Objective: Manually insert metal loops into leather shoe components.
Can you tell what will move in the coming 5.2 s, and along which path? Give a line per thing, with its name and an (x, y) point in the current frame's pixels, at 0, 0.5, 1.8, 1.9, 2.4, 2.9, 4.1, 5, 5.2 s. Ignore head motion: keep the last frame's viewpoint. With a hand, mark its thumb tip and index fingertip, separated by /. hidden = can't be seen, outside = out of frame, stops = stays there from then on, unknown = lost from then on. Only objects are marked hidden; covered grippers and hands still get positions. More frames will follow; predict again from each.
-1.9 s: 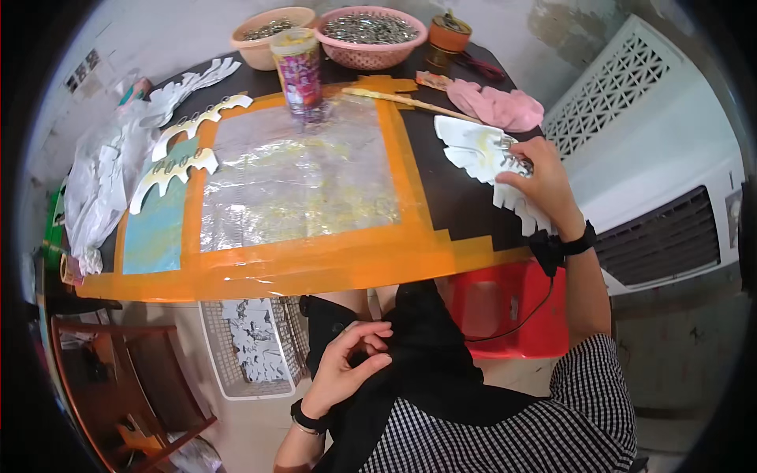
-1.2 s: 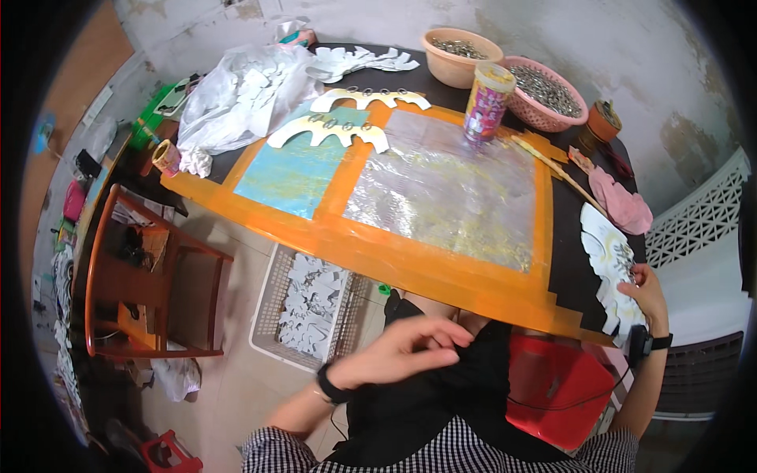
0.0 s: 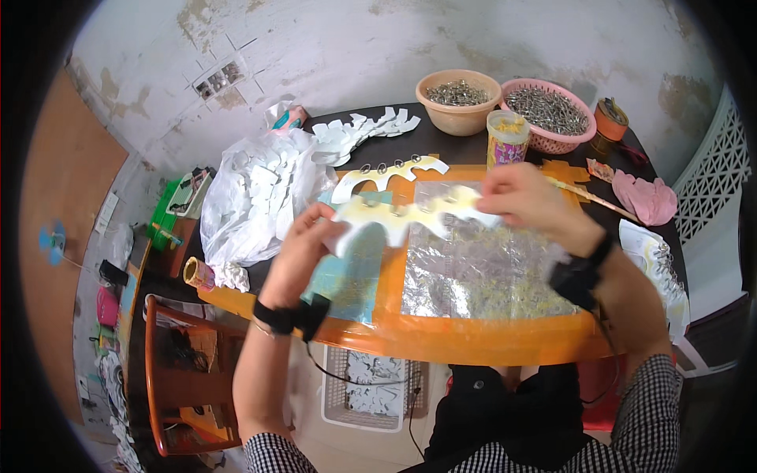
white scalloped leather piece with metal loops: (409, 215) (540, 305) (525, 309) (524, 308) (521, 309) (541, 303) (525, 314) (524, 327) (525, 322)
left hand: (339, 224)/(336, 223) (499, 303)/(489, 302) (495, 301)/(473, 287) (494, 301)/(469, 281) (497, 300)/(469, 270) (513, 303)/(491, 277) (501, 316)/(501, 267) (496, 321)/(500, 309) (495, 320)/(499, 312)
right hand: (475, 207)/(482, 208) (610, 304)/(612, 296) (507, 291)/(491, 288) (505, 288)/(491, 284) (510, 286)/(511, 281) (523, 296)/(517, 288) (513, 306)/(514, 300) (519, 315)/(526, 308) (523, 310)/(523, 305)

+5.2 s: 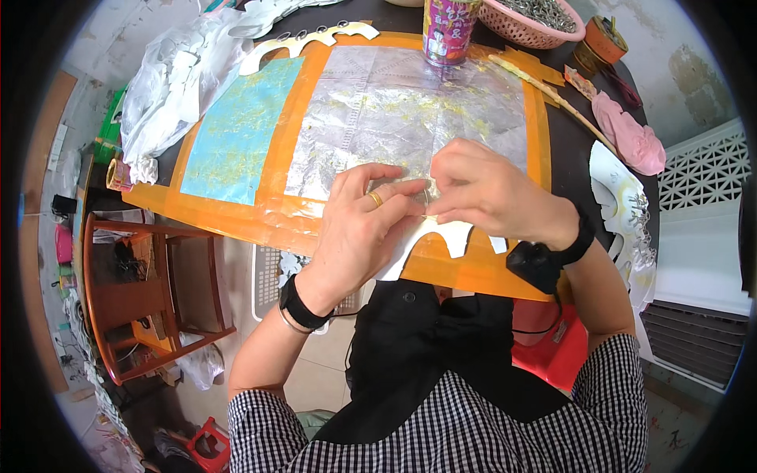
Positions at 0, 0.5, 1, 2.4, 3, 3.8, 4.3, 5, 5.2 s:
right hand: (444, 213)/(446, 206) (435, 211)/(432, 205) (437, 210)/(439, 205) (441, 216)/(440, 209) (443, 212)/(442, 206) (456, 221)/(454, 214) (443, 225)/(423, 199) (432, 204)/(426, 195) (429, 207)/(422, 194)

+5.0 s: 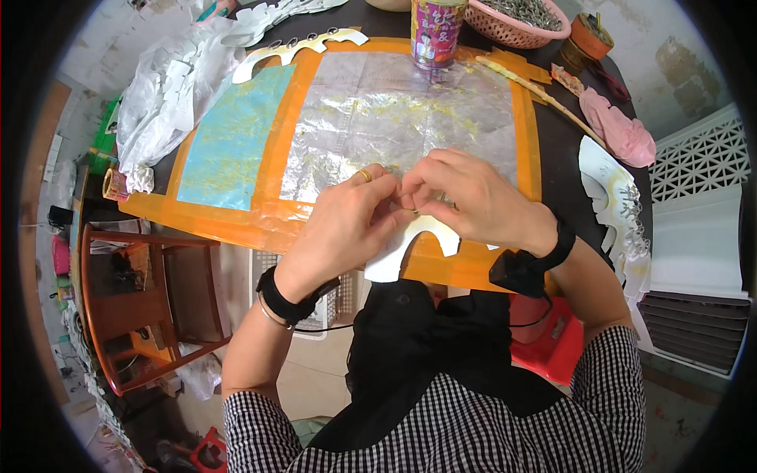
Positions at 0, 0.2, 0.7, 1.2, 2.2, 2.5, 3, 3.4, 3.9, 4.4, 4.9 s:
left hand: (399, 218)/(397, 204) (391, 215)/(397, 202) (401, 207)/(406, 200) (398, 204)/(407, 191) (402, 218)/(406, 206) (395, 219)/(396, 207) (393, 220)/(391, 211) (394, 214)/(387, 203) (392, 209)/(381, 204) stops
right hand: (425, 204)/(418, 195) (422, 207)/(414, 195) (428, 215)/(424, 211) (434, 212)/(431, 207) (453, 223)/(435, 220) (443, 224)/(428, 213) (438, 233)/(422, 218) stops

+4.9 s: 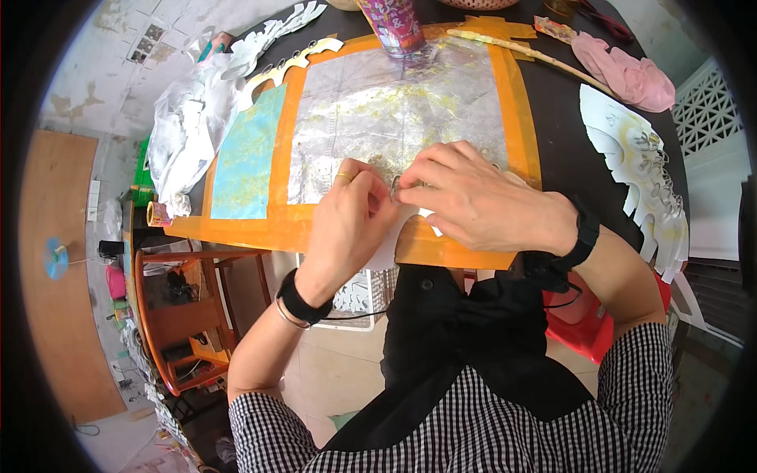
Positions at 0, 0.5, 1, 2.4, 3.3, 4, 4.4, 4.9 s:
left hand: (385, 200)/(378, 199) (390, 202)/(377, 199) (388, 202)/(380, 200) (374, 211)/(385, 202) (373, 233)/(394, 204) (392, 209)/(397, 197) (388, 200)/(385, 192) (392, 199)/(388, 190)
right hand: (432, 220)/(415, 207) (438, 217)/(414, 205) (438, 218)/(411, 203) (440, 219)/(414, 207) (435, 224)/(420, 210) (433, 215)/(432, 202) (414, 202)/(403, 187) (410, 197)/(411, 190)

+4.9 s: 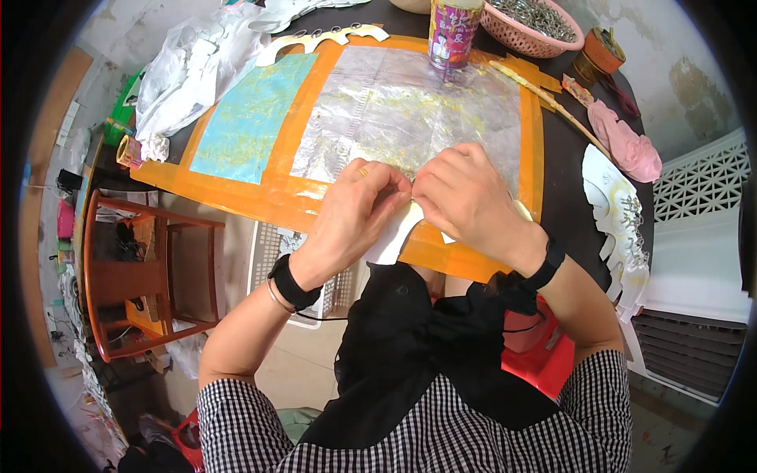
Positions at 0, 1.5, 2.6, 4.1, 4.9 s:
white scalloped leather piece with metal loops: (423, 214) (445, 220) (444, 220) (440, 221) (439, 215)
left hand: (400, 197)/(399, 188) (400, 209)/(409, 201) (405, 221)/(409, 190) (410, 212)/(410, 188) (415, 215)/(419, 178)
right hand: (420, 200)/(424, 194) (435, 202)/(435, 192) (432, 192)/(433, 184) (437, 207)/(434, 200) (448, 219)/(453, 213)

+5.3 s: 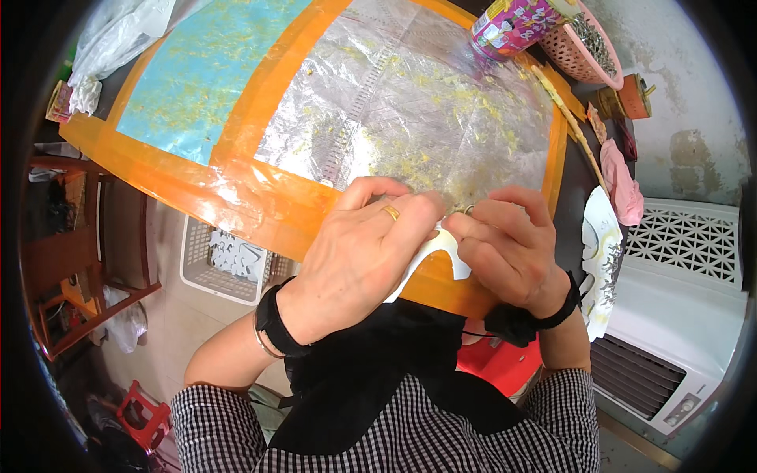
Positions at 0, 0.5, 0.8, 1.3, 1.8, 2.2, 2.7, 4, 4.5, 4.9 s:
white scalloped leather piece with metal loops: (451, 245) (457, 247) (441, 238) (440, 243) (435, 241) (430, 241) (431, 244) (419, 234) (444, 225) (431, 236)
left hand: (422, 238)/(444, 201) (420, 226)/(434, 206) (408, 225)/(419, 190) (390, 196)/(382, 155) (401, 207)/(390, 162) (389, 200)/(387, 153) (385, 201)/(397, 173) (392, 220)/(411, 204) (403, 211)/(411, 206) (397, 215)/(407, 210)
right hand: (461, 249)/(470, 250) (457, 238)/(457, 229) (448, 233)/(445, 219) (445, 236)/(431, 226) (443, 234)/(433, 229) (442, 236)/(433, 229) (446, 237)/(439, 233) (427, 224)/(438, 221) (438, 227)/(447, 220) (438, 225)/(445, 220)

